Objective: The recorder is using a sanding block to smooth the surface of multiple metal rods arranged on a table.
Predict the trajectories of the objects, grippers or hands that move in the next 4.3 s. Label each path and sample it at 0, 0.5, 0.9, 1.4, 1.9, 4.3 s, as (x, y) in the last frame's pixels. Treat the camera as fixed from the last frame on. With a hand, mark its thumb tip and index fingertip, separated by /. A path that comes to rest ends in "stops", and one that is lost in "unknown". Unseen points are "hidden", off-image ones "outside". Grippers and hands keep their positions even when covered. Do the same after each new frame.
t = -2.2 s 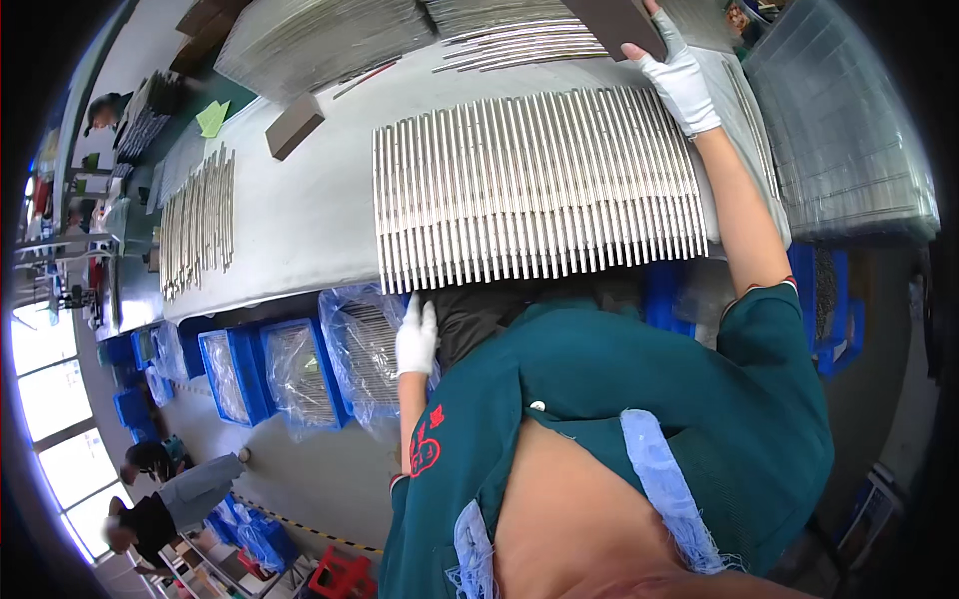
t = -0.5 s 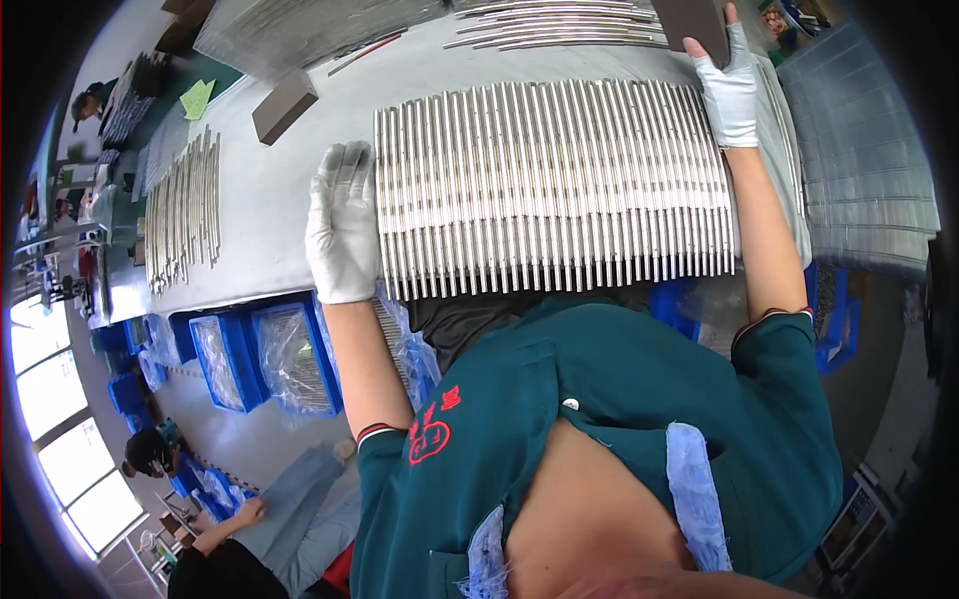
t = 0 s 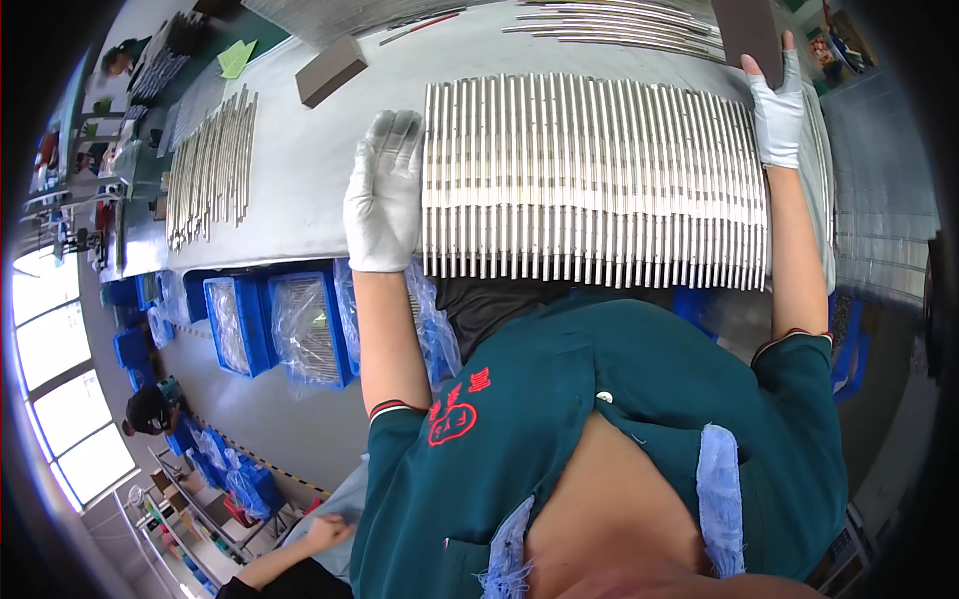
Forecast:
dark brown sanding block: (748, 36) (749, 29) (751, 28) (747, 32) (744, 50) (753, 101)

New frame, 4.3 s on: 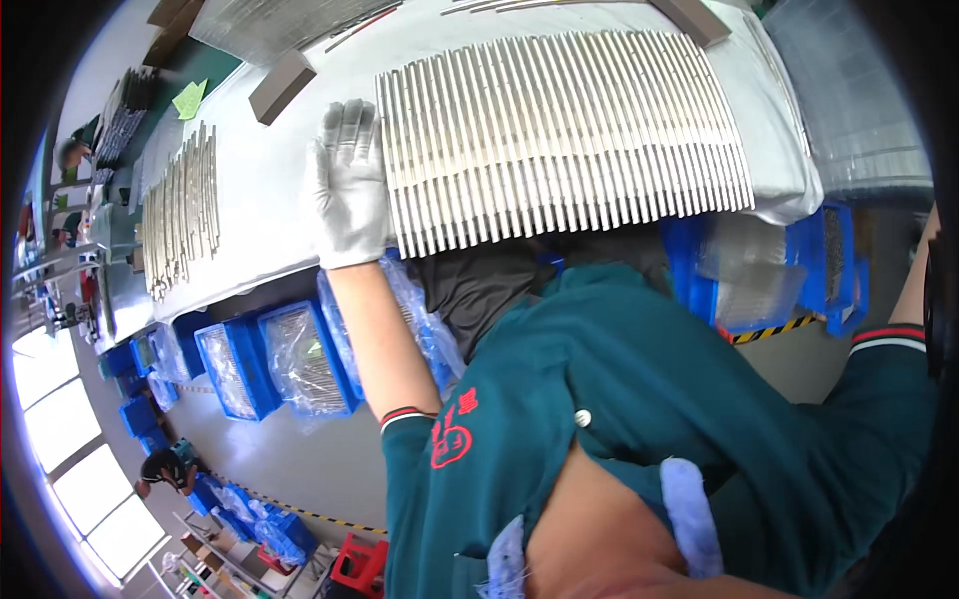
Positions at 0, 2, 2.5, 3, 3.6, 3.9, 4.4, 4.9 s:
dark brown sanding block: (691, 18) (691, 18) (667, 8) outside outside outside stops
left hand: (307, 144)/(335, 106) (304, 156)/(328, 117) (298, 164)/(322, 123) unknown

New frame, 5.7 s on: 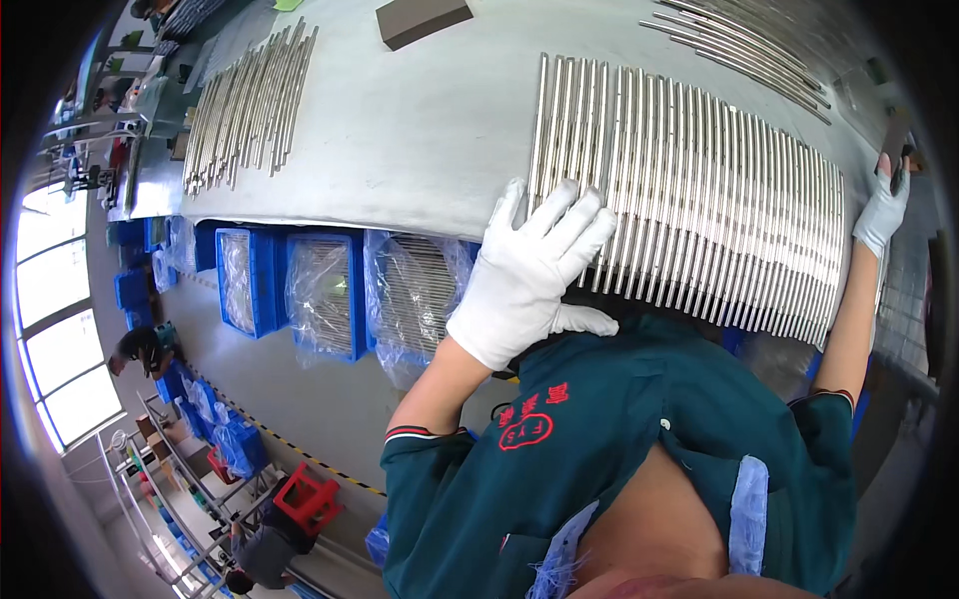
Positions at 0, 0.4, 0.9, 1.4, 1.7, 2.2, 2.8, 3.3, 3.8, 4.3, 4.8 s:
dark brown sanding block: (895, 141) (892, 142) (892, 139) (890, 140) (890, 137) (890, 138) (889, 137) (888, 132) (891, 150) (895, 137) (884, 121)
bunch of shiny metal rods: (568, 157) (538, 164) (483, 149) stops
bunch of shiny metal rods: (638, 180) (638, 180) (631, 180) (591, 171) (624, 177) (558, 163) (529, 153) stops
bunch of shiny metal rods: hidden hidden hidden (704, 205) (704, 205) (704, 205) (655, 188) (664, 186) (642, 186) (596, 166) (596, 166)
left hand: (606, 333)/(604, 209) (559, 313)/(544, 203) (648, 334)/(683, 238) (601, 313)/(608, 211) (642, 330)/(662, 226) (627, 318)/(631, 209) (649, 332)/(692, 249) (673, 338)/(720, 255) (644, 334)/(665, 140) (348, 544)/(290, 348) outside/(567, 575)

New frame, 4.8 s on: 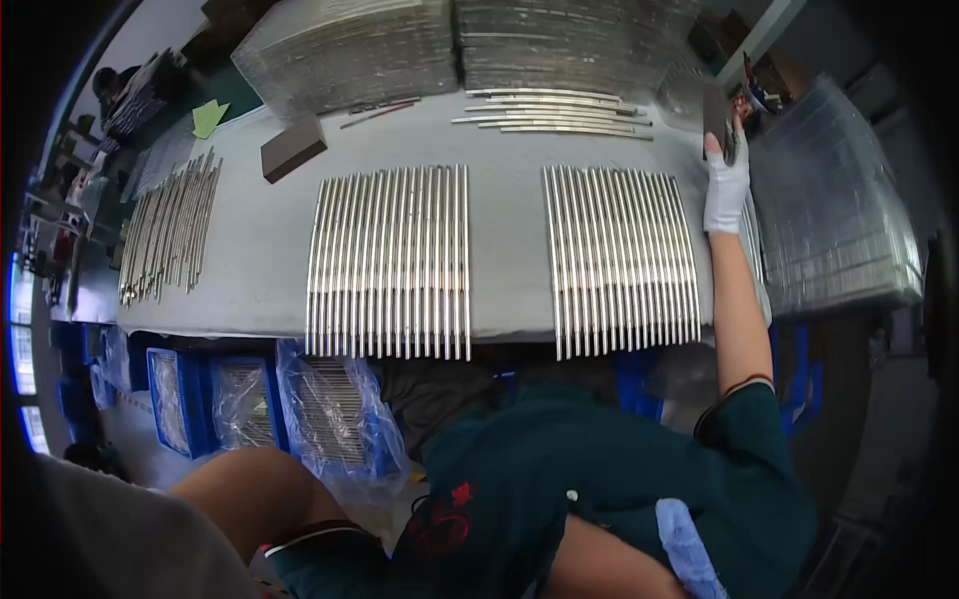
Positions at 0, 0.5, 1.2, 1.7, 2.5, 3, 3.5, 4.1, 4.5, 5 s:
dark brown sanding block: (718, 117) (713, 116) (731, 145) (715, 137) (713, 130) stops
bunch of shiny metal rods: (589, 259) (589, 259) (589, 259) (589, 259) (584, 266) (559, 263) (581, 263) (530, 261) (516, 260) (517, 259)
left hand: outside/(297, 434) outside outside unknown
right hand: (708, 134)/(733, 119) (699, 132)/(727, 117) (716, 157)/(744, 145) (701, 150)/(733, 136) (698, 145)/(727, 128) stops

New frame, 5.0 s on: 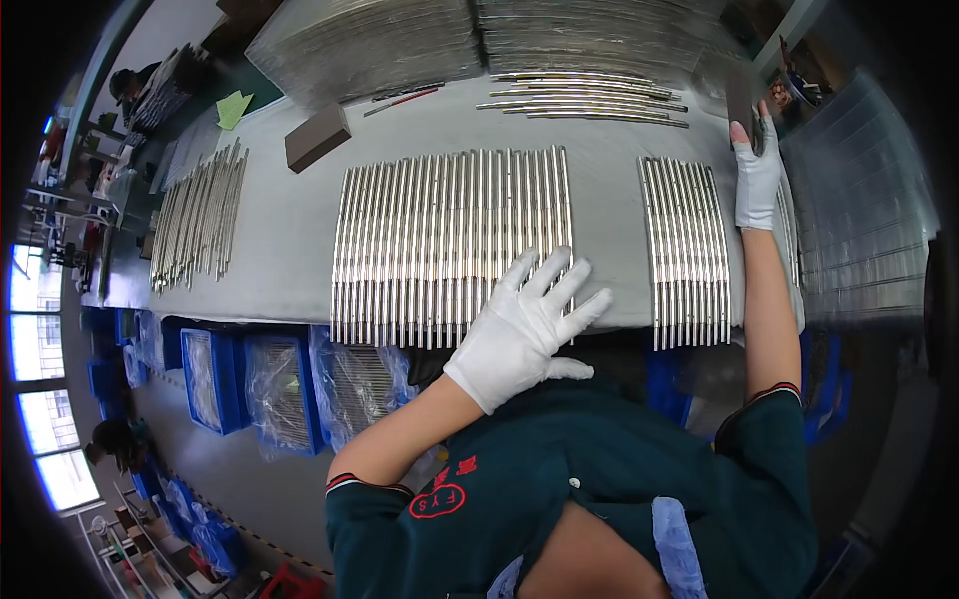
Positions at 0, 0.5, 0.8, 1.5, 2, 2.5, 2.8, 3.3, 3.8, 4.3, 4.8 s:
dark brown sanding block: (743, 102) (634, 145) (614, 184) (606, 198) (597, 144) (515, 117) (563, 161) (552, 195) (493, 154) (542, 196) (476, 191)
left hand: (583, 375)/(604, 290) (577, 337)/(592, 291) (584, 360)/(598, 311) (589, 360)/(588, 320) (590, 361)/(594, 313) (590, 369)/(597, 299) (577, 369)/(591, 301) (582, 367)/(589, 297) (583, 361)/(588, 292) (453, 335)/(463, 286) (482, 356)/(470, 302)
right hand: (732, 121)/(757, 102) (644, 185)/(646, 115) (638, 225)/(609, 176) (636, 239)/(593, 211) (624, 191)/(606, 119) (555, 116)/(519, 124) (583, 213)/(559, 155) (581, 234)/(541, 209) (520, 197)/(480, 154) (570, 241)/(532, 204) (511, 226)/(467, 209)

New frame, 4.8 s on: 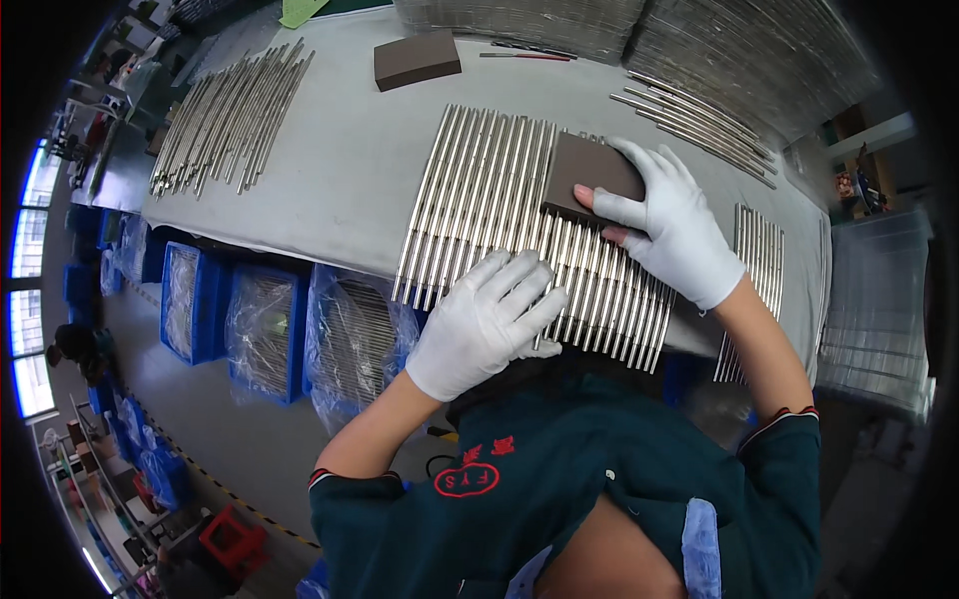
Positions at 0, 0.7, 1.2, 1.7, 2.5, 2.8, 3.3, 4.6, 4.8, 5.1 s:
dark brown sanding block: (592, 180) (605, 194) (670, 170) (687, 224) (608, 143) (557, 118) (534, 101) (750, 112) (783, 122) (818, 227)
left hand: (546, 348)/(559, 293) (561, 349)/(562, 291) (548, 357)/(562, 289) (466, 223)/(424, 176) (534, 209)/(478, 174) (536, 197)/(473, 153) (533, 186)/(458, 113) (512, 166)/(464, 154) (510, 184)/(466, 171) (473, 206)/(433, 167)
right hand: (612, 226)/(581, 195) (618, 235)/(585, 204) (679, 223)/(672, 162) (696, 275)/(683, 229) (618, 168)/(577, 134) (590, 144)/(552, 111) (562, 123)/(524, 94) unknown

